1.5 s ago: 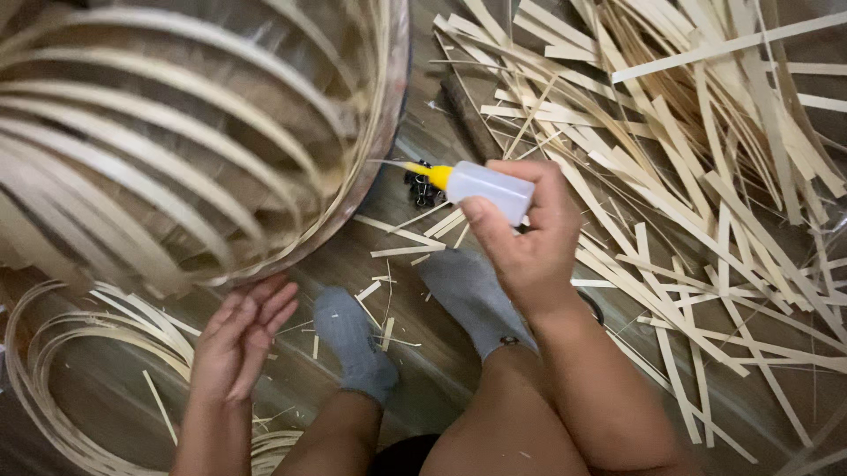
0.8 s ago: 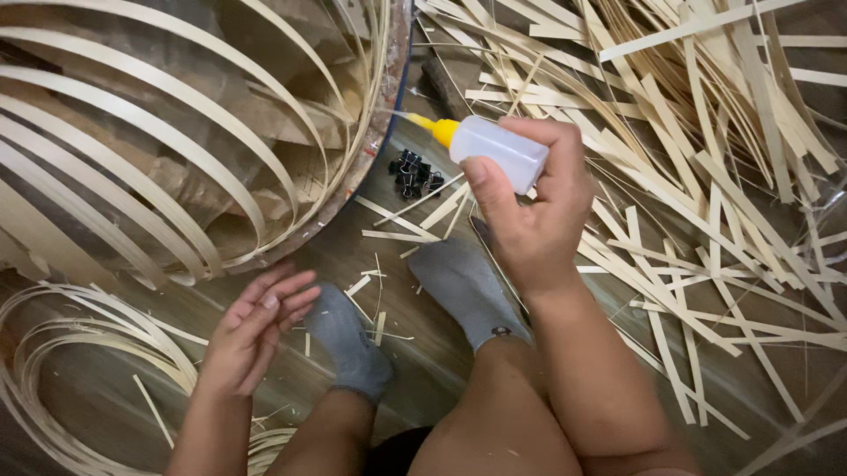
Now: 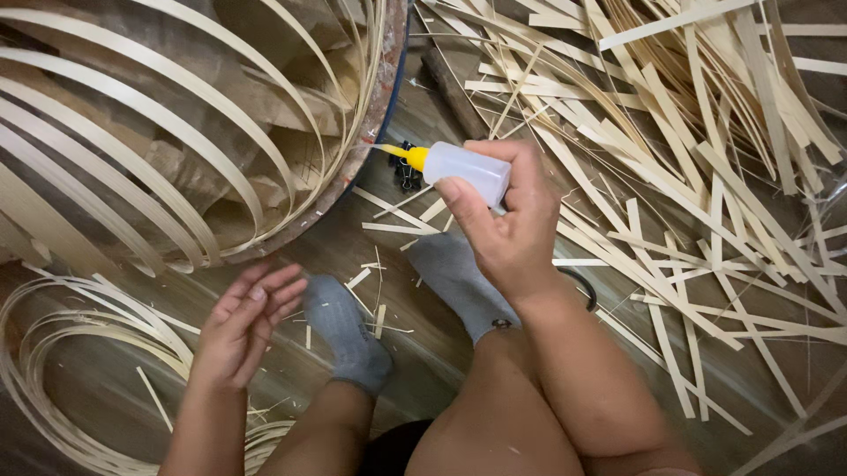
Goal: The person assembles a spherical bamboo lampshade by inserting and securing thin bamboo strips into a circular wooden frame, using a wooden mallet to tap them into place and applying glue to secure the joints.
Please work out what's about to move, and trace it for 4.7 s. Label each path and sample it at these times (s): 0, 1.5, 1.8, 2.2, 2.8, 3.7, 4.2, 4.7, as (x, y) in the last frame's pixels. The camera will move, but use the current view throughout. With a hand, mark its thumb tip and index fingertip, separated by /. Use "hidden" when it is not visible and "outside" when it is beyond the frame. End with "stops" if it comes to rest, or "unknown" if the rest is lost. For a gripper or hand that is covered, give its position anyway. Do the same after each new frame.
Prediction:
glue bottle with yellow nozzle: (459, 171) (462, 189) (462, 185) (484, 183) (557, 183) (568, 173) stops
bamboo lampshade on round mold: (185, 112) (185, 112) (185, 112) (185, 112) (185, 112) (125, 74) (133, 75) (147, 80)
left hand: (257, 290)/(270, 266) (264, 282)/(279, 258) (264, 285)/(280, 260) (282, 287)/(285, 255) (307, 278)/(290, 218) (290, 274)/(290, 230) (289, 274)/(293, 231) (288, 273)/(286, 234)
right hand: (446, 182)/(472, 154) (453, 198)/(476, 167) (450, 196)/(475, 164) (485, 205)/(494, 172) (544, 201)/(557, 168) (319, 222)/(293, 210) (324, 212)/(299, 206) (307, 216)/(294, 201)

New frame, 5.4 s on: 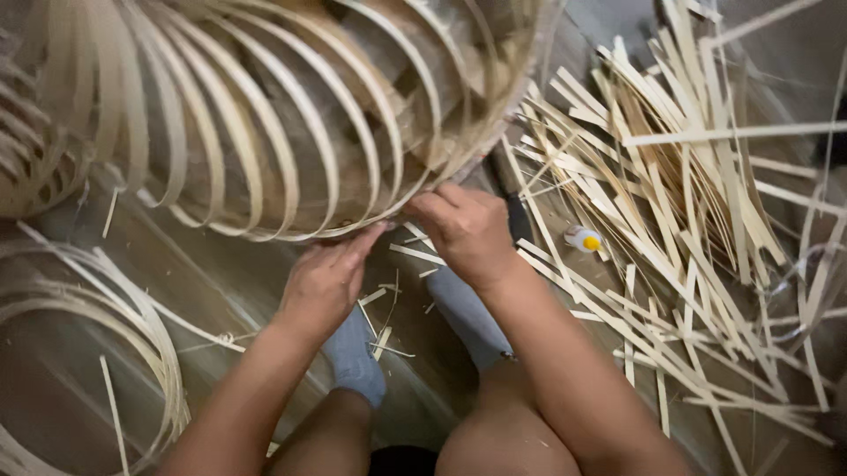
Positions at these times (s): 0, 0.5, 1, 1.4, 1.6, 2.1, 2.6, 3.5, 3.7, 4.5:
wooden-handled knife: (511, 196) (511, 196) (511, 196) (511, 196) (511, 196) (512, 197) (600, 189) (504, 249) (483, 257) (460, 292)
bamboo lampshade on round mold: (291, 79) (292, 87) (319, 95) (319, 94) (292, 88) stops
left hand: (360, 256)/(379, 222) (366, 257)/(382, 219) (361, 259)/(370, 221) (349, 262)/(356, 225) (339, 260)/(339, 231) (329, 280)/(334, 254) (295, 284)/(301, 259) (291, 279)/(294, 254) (288, 277)/(290, 253) (461, 319)/(497, 307)
right hand: (415, 212)/(411, 199) (472, 191)/(474, 173) (429, 205)/(436, 187) (443, 215)/(447, 204) (497, 230)/(504, 219) (504, 224)/(523, 197) (559, 220)/(571, 201) (417, 244)/(425, 228) (402, 245)/(408, 231) (383, 240)/(383, 220)

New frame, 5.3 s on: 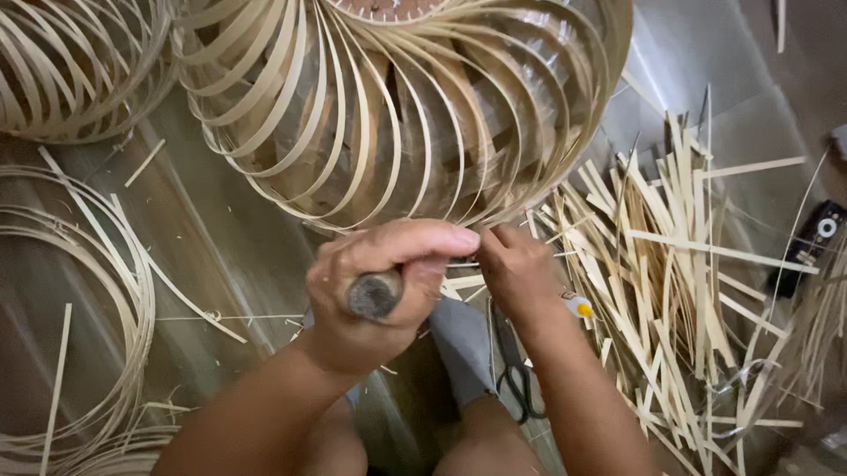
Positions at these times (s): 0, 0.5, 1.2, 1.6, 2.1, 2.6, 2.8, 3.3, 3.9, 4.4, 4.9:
wooden-handled knife: (376, 291) (435, 334) (429, 232) (392, 235) (412, 241) (447, 271) (454, 272) (475, 260) (583, 253) (672, 224) (640, 281)
bamboo lampshade on round mold: (397, 79) (388, 90) (405, 93) (400, 96) (392, 102) (401, 105) (403, 109) (424, 104) (525, 129) (525, 129) (473, 132)
left hand: (431, 248)/(446, 243) (492, 319)/(524, 323) (472, 215)/(483, 217) (440, 195)/(432, 180) (453, 203)/(459, 189) (488, 224)/(497, 225) (496, 229)/(514, 231) (499, 222)/(514, 217) (634, 274)/(660, 212) (444, 279)/(460, 260) (428, 272)/(455, 235)
right hand: (476, 244)/(475, 236) (485, 251)/(484, 228) (482, 246)/(484, 227) (474, 248)/(466, 234) (467, 246)/(466, 239) (467, 240)/(475, 227) (474, 243)/(475, 232) (471, 244)/(476, 236) (516, 263)/(531, 250) (620, 206)/(602, 206) (576, 260)/(588, 250)

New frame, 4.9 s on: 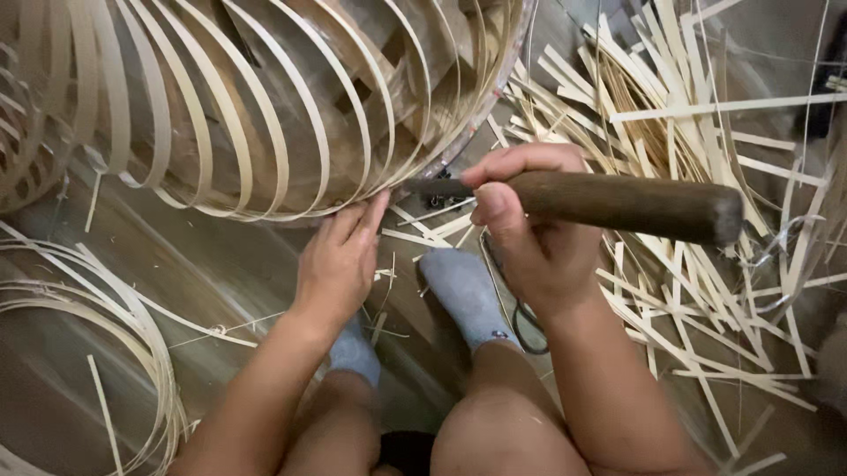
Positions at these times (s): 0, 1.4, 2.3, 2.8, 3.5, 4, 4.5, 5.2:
wooden-handled knife: (562, 196) (509, 282) (517, 228) (557, 231) (475, 187) (460, 305) (479, 288) (486, 214)
bamboo lampshade on round mold: (271, 77) (262, 81) (266, 5) (283, 51) (276, 89) (279, 90) (286, 92) (287, 100)
left hand: (374, 236)/(385, 189) (353, 236)/(395, 188) (354, 238)/(358, 200) (341, 236)/(351, 197) (336, 241)/(348, 200) (334, 246)/(350, 211) (341, 234)/(350, 203) (330, 244)/(350, 194)
right hand: (490, 188)/(504, 171) (458, 271)/(468, 249) (504, 242)/(522, 234) (510, 233)/(512, 202) (424, 185)/(433, 167) (426, 314)/(437, 283) (436, 290)/(452, 263) (424, 225)/(425, 206)

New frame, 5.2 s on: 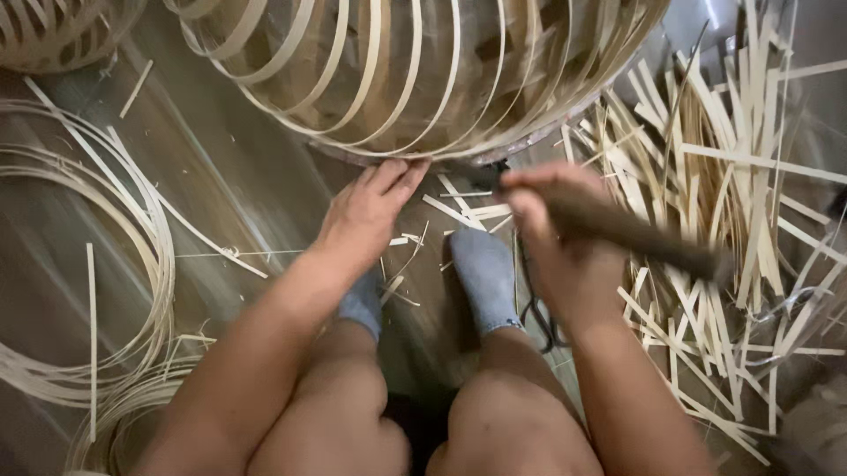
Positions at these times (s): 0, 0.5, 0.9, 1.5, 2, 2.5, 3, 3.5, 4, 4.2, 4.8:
wooden-handled knife: (580, 214) (526, 290) (574, 268) (624, 177) (677, 282) (542, 222) hidden hidden hidden (545, 237) (545, 237)
bamboo lampshade on round mold: (410, 53) (399, 61) (394, 69) (393, 72) (404, 71) (403, 0) (403, 0) (403, 0) (403, 0) (403, 0) outside
left hand: (387, 206)/(426, 163) (385, 207)/(429, 164) (403, 201)/(435, 169) (395, 199)/(434, 170) (386, 201)/(424, 164) (395, 204)/(416, 174) (395, 214)/(421, 183) (402, 211)/(426, 171) (422, 220)/(440, 174) (420, 214)/(442, 175) (299, 169)/(288, 157)
right hand: (512, 209)/(522, 190) (484, 281)/(506, 254) (524, 256)/(545, 234) (556, 193)/(559, 186) (604, 252)/(622, 242) (531, 240)/(555, 235) (453, 173)/(445, 191) (483, 196)/(483, 212) (574, 177)/(538, 206) (529, 159)/(487, 181) (492, 200)/(530, 149)

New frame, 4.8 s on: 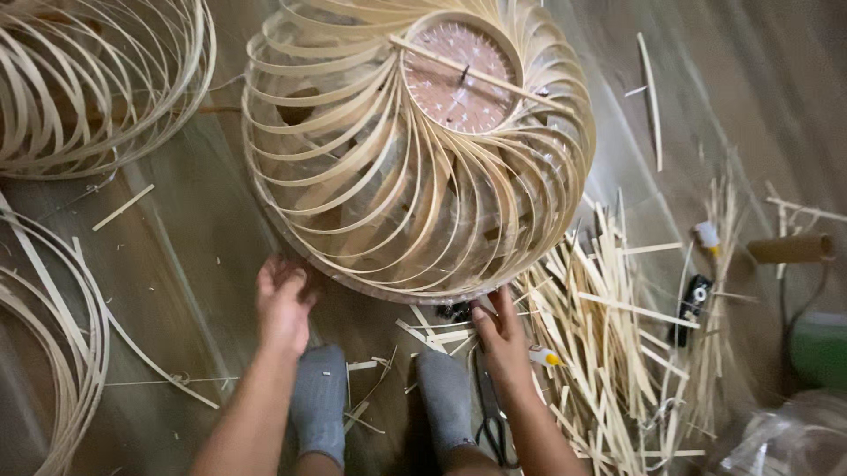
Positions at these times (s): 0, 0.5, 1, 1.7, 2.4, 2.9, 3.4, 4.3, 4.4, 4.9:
wooden-handled knife: (497, 344) (497, 344) (497, 344) (500, 342) (503, 340) (644, 334) (611, 306) (556, 275) (540, 274) (475, 293)
bamboo lampshade on round mold: (418, 139) (413, 142) (450, 152) (465, 161) (444, 158) (426, 172) (425, 184) (451, 186) (446, 186) (440, 196)
left hand: (299, 274)/(289, 262) (364, 333)/(363, 312) (458, 326)/(481, 281) (469, 317)/(499, 283) (433, 312)/(455, 286) (419, 315)/(442, 286) (419, 314)/(438, 286) (547, 272)/(538, 255) (532, 273)/(525, 260) (455, 284)/(454, 304)
right hand: (477, 312)/(499, 276) (519, 269)/(545, 241) (502, 271)/(504, 269) (520, 284)/(528, 278) (497, 354)/(511, 340) (624, 343)/(639, 327) (572, 308)/(597, 288) (522, 278)/(525, 261) (518, 271)/(516, 260) (504, 268)/(504, 260)

